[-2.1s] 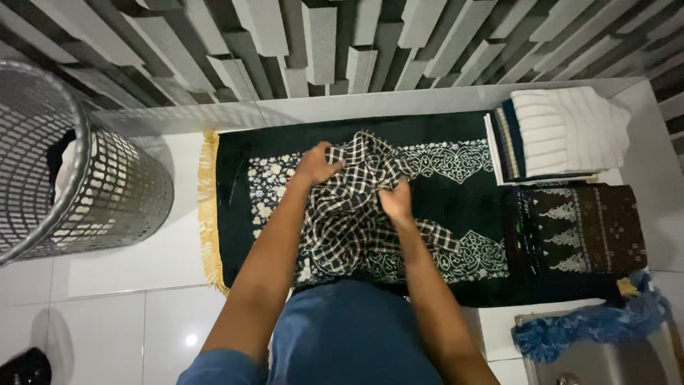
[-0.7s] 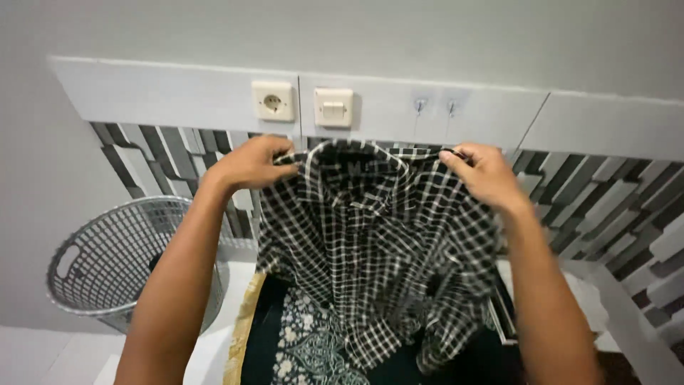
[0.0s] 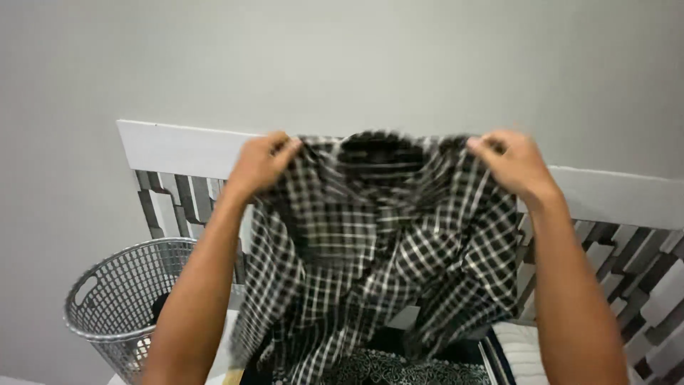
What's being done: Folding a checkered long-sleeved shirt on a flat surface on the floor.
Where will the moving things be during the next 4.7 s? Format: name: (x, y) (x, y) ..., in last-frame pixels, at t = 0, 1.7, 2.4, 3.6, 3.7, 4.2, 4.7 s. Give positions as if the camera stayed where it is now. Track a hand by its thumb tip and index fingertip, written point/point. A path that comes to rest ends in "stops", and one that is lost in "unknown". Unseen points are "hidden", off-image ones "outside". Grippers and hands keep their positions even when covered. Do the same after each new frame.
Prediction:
black and white checkered shirt: (374, 251) (486, 323) (430, 381) (416, 379) (417, 378) (411, 380) (406, 377)
left hand: (298, 144)/(286, 148) (402, 310)/(398, 325) outside (325, 295)/(320, 293) (320, 295)/(316, 295) (307, 309)/(297, 314) (277, 327)/(277, 330)
right hand: (469, 145)/(474, 156) (428, 178)/(434, 181) (487, 361)/(485, 356) (530, 332)/(536, 330) (527, 323)/(531, 321) (531, 343)/(540, 350) (536, 373)/(554, 366)

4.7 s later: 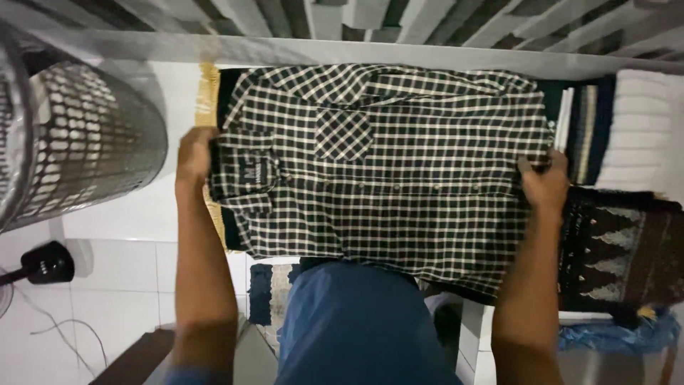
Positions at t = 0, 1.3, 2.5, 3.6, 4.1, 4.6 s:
black and white checkered shirt: (376, 174) (369, 181) (377, 167) (381, 164) (377, 170) (357, 178)
left hand: (210, 130)/(213, 130) (209, 219)/(199, 217) (220, 231)/(214, 233) (283, 176)/(283, 168) (313, 191)/(310, 185) (361, 115)/(350, 93)
right hand: (523, 160)/(548, 153) (523, 221)/(538, 221) (491, 275)/(493, 288) (528, 198)/(532, 203) (525, 198)/(535, 198) (506, 90)/(537, 76)

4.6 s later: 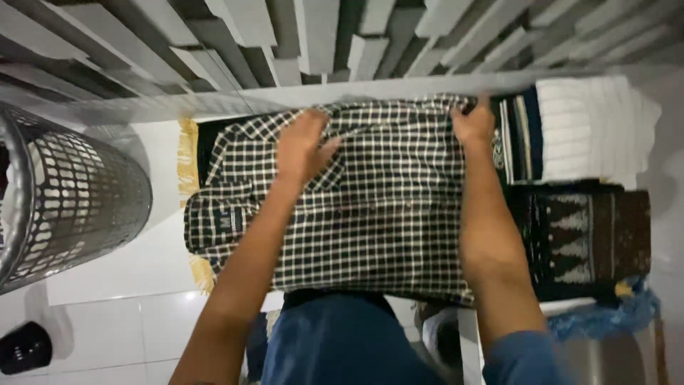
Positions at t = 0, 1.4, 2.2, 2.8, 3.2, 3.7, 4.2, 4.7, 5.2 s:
black and white checkered shirt: (342, 199) (367, 195) (356, 198) (356, 202) (356, 194) stops
left hand: (338, 140)/(326, 122) (298, 130)/(278, 111) (244, 118)/(236, 113) (235, 139)/(216, 132) (269, 200)/(245, 205) (255, 199)/(246, 204) (247, 201)/(242, 206) (251, 207)/(247, 211) (265, 206)/(255, 200)
right hand: (458, 107)/(482, 93) (459, 129)/(462, 121) (473, 115)/(473, 111) (476, 127)/(492, 116) (482, 175)/(498, 161) (488, 183)/(494, 193) (503, 187)/(504, 197) (491, 199)/(500, 203) (486, 182)/(496, 176)

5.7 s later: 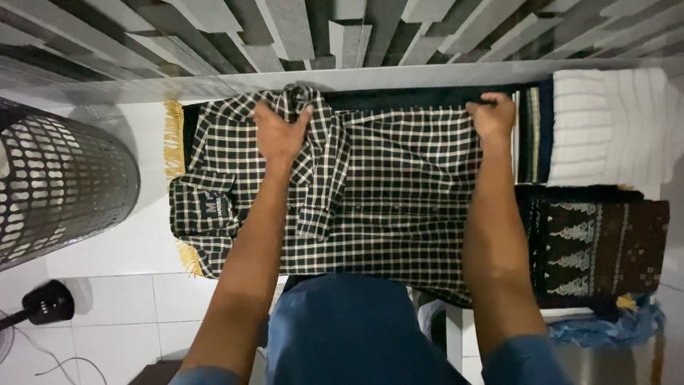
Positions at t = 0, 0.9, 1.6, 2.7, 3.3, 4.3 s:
left hand: (307, 109)/(261, 100) (291, 157)/(264, 127) (315, 222)/(319, 204) (333, 185)/(315, 166) (315, 151)/(312, 120) (260, 158)/(237, 137)
right hand: (469, 105)/(484, 98) (480, 123)/(497, 110) (381, 212)/(377, 208) (357, 135)/(348, 115) (335, 155)/(352, 155) (478, 154)/(507, 134)

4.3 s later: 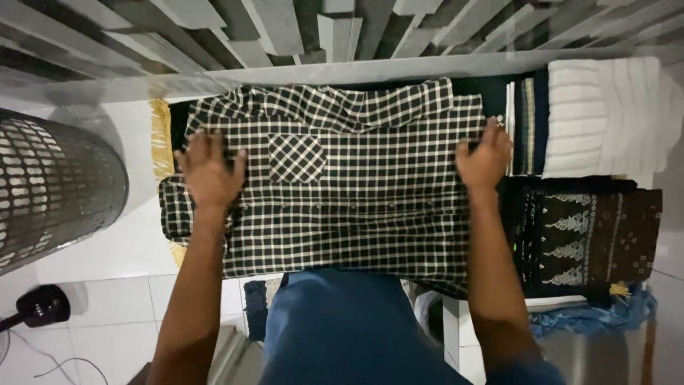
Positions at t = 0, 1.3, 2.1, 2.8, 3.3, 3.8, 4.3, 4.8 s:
left hand: (243, 153)/(217, 132) (200, 260)/(199, 278) (206, 276)/(211, 284) (247, 240)/(223, 226) (240, 215)/(211, 202) (196, 197)/(171, 193) (171, 185)/(161, 191) (181, 237)/(166, 240)
right hand: (464, 142)/(492, 121) (471, 261)/(488, 248) (463, 289)/(473, 286) (474, 208)/(489, 206) (481, 190)/(488, 186) (486, 182)/(491, 182) (477, 176)/(485, 177) (465, 211)/(489, 211)

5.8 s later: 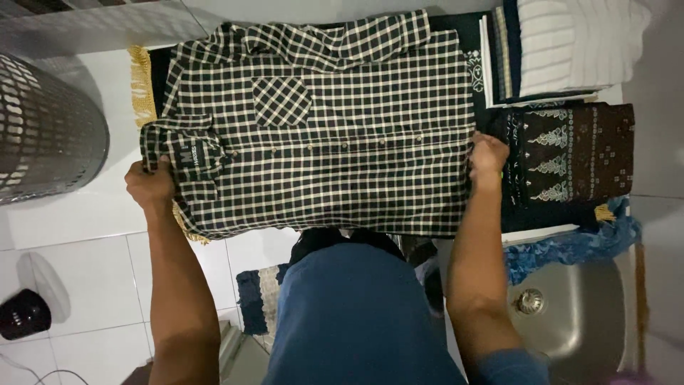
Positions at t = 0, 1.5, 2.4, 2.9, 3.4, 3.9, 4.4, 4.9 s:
black and white checkered shirt: (318, 134) (317, 138) (321, 133) (322, 131) (322, 130) (325, 135) (325, 138) (316, 119)
left hand: (165, 156)/(156, 165) (213, 164)/(217, 146) (266, 167)/(206, 152) (265, 165)/(205, 151) (239, 196)/(190, 203) (242, 231)/(223, 224) (209, 242)/(217, 242) (208, 203)/(211, 209)
right hand: (477, 137)/(475, 137) (423, 156)/(425, 137) (456, 216)/(472, 210) (457, 227)/(462, 239) (461, 231)/(470, 233) (459, 229)/(459, 218) (470, 179)/(474, 177) (444, 126)/(448, 131)

